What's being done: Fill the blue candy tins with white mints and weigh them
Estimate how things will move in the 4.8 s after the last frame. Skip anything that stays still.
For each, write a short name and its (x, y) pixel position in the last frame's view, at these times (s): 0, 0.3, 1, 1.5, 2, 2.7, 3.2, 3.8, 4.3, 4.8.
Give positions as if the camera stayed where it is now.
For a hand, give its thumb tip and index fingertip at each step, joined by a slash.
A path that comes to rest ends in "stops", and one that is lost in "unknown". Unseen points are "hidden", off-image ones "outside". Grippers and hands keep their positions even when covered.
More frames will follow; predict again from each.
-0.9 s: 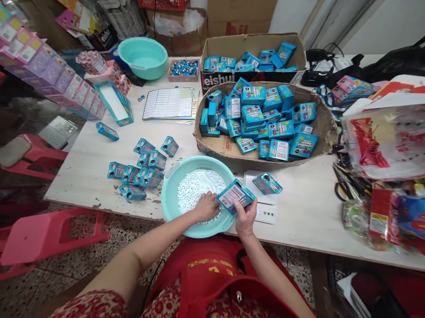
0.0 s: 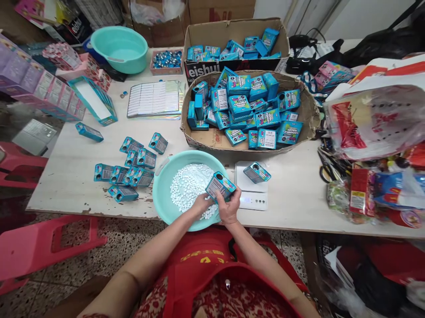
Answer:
blue candy tin: (220, 186) (216, 189) (199, 194) (201, 193) (203, 193) (213, 189) (210, 188) (197, 195) (200, 191) (200, 189)
left hand: (216, 198)/(214, 198) (190, 180)/(192, 187) (181, 170)/(183, 176) (185, 169)/(186, 177) (189, 172)/(192, 177) (209, 197)/(210, 193) (197, 211)/(193, 214) (180, 173)/(181, 181) (183, 164)/(188, 174) (185, 164)/(190, 168)
right hand: (219, 191)/(230, 185) (214, 190)/(221, 184) (195, 198)/(200, 192) (196, 196)/(201, 190) (200, 197)/(203, 191) (210, 193)/(215, 185) (208, 192)/(213, 185) (193, 200)/(197, 193) (196, 194)/(201, 187) (197, 193)/(201, 187)

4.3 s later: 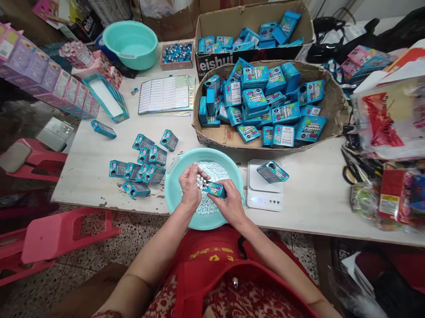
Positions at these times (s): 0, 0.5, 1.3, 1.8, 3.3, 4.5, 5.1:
blue candy tin: (272, 172) (272, 172) (277, 174) (170, 147) stops
blue candy tin: (213, 189) (213, 187) (285, 207) (270, 177) (270, 176) (224, 189) (251, 186)
left hand: (198, 162)/(201, 172) (199, 161)/(203, 166) (270, 173)/(281, 169) (176, 144)/(168, 137) (214, 204)/(212, 201) (205, 156)/(209, 174) (216, 170)/(211, 172)
right hand: (210, 192)/(214, 185) (210, 191)/(215, 185) (284, 209)/(291, 202) (272, 180)/(283, 173) (271, 180)/(282, 174) (223, 192)/(228, 183) (256, 190)/(263, 182)

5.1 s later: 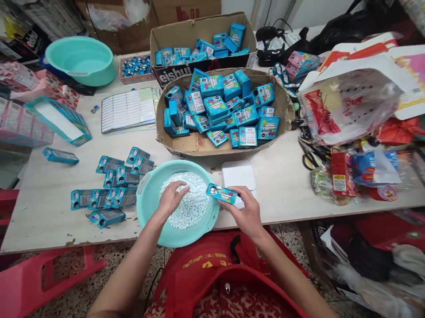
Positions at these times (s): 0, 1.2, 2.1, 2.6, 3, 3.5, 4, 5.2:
blue candy tin: (222, 193) (242, 177) (231, 180) (200, 200) (195, 197) (192, 196) (203, 191) (241, 177)
left hand: (185, 184)/(183, 187) (193, 196)/(193, 195) (187, 173)/(196, 173) (173, 182)/(179, 184) (173, 187)/(172, 185) (165, 179)/(164, 177) (168, 184)/(165, 178) (198, 180)/(199, 180)
right hand: (223, 199)/(227, 190) (263, 207)/(266, 201) (233, 187)/(236, 180) (203, 206)/(203, 197) (199, 205)/(201, 195) (199, 206)/(203, 195) (207, 200)/(212, 188) (270, 203)/(272, 200)

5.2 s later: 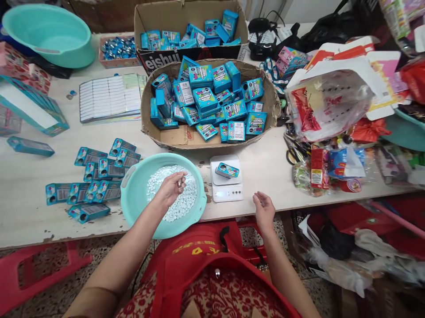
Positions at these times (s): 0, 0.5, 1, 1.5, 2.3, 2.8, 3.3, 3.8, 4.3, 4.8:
blue candy tin: (227, 170) (227, 170) (202, 159) (158, 154) (101, 148) stops
blue candy tin: (205, 100) (205, 100) (205, 100) (205, 100) (193, 152) (181, 201) (211, 184) (207, 176) (208, 175) (209, 189)
teal plastic basin of white mints: (163, 195) (163, 195) (163, 195) (163, 195) (163, 195) (151, 212) (177, 198) (169, 197) stops
left hand: (185, 173)/(186, 173) (216, 167)/(214, 167) (195, 169)/(194, 171) unknown
right hand: (254, 195)/(257, 193) (256, 199)/(258, 197) (252, 197)/(256, 195) (238, 148)/(241, 144) unknown

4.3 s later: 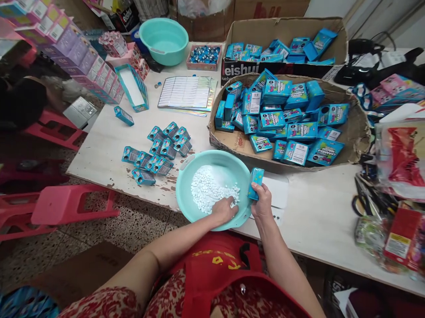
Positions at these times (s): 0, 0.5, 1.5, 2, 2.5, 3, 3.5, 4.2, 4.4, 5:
blue candy tin: (256, 184) (258, 198) (224, 193) (227, 190) (227, 194) (235, 188) (243, 188) (220, 191) (221, 190) (230, 191)
left hand: (237, 206)/(235, 204) (215, 181)/(214, 184) (217, 162)/(213, 170) (220, 162)/(217, 171) (219, 163)/(222, 172) (214, 161)/(217, 173) (219, 216)/(217, 212) (207, 167)/(205, 173) (212, 163)/(210, 169) (221, 161)/(219, 169)
right hand: (253, 183)/(254, 183) (255, 208)/(256, 185) (221, 198)/(223, 187) (222, 197)/(225, 187) (224, 197)/(226, 186) (232, 194)/(237, 185) (239, 190)/(247, 185) (219, 196)/(220, 187) (218, 196)/(220, 187) (225, 196)/(229, 187)

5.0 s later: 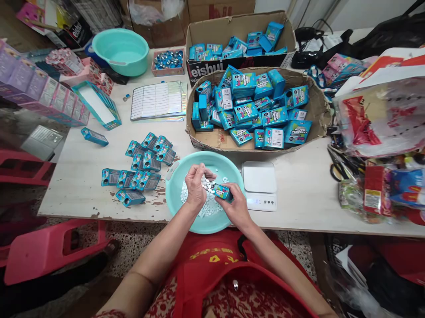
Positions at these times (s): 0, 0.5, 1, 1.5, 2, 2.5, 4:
blue candy tin: (221, 192) (221, 193) (223, 190) (219, 190) (272, 176) (266, 171) (264, 172)
left hand: (205, 165)/(205, 173) (211, 163)/(209, 176) (199, 163)/(197, 173) (214, 169)/(212, 182) (207, 190)/(209, 192) (227, 199)/(226, 200) (211, 201)/(211, 204)
right hand: (218, 197)/(220, 188) (219, 197)/(221, 187) (222, 197)/(226, 186) (219, 196)/(222, 186) (269, 180)/(276, 173) (278, 196)/(289, 191) (264, 173)/(273, 168)

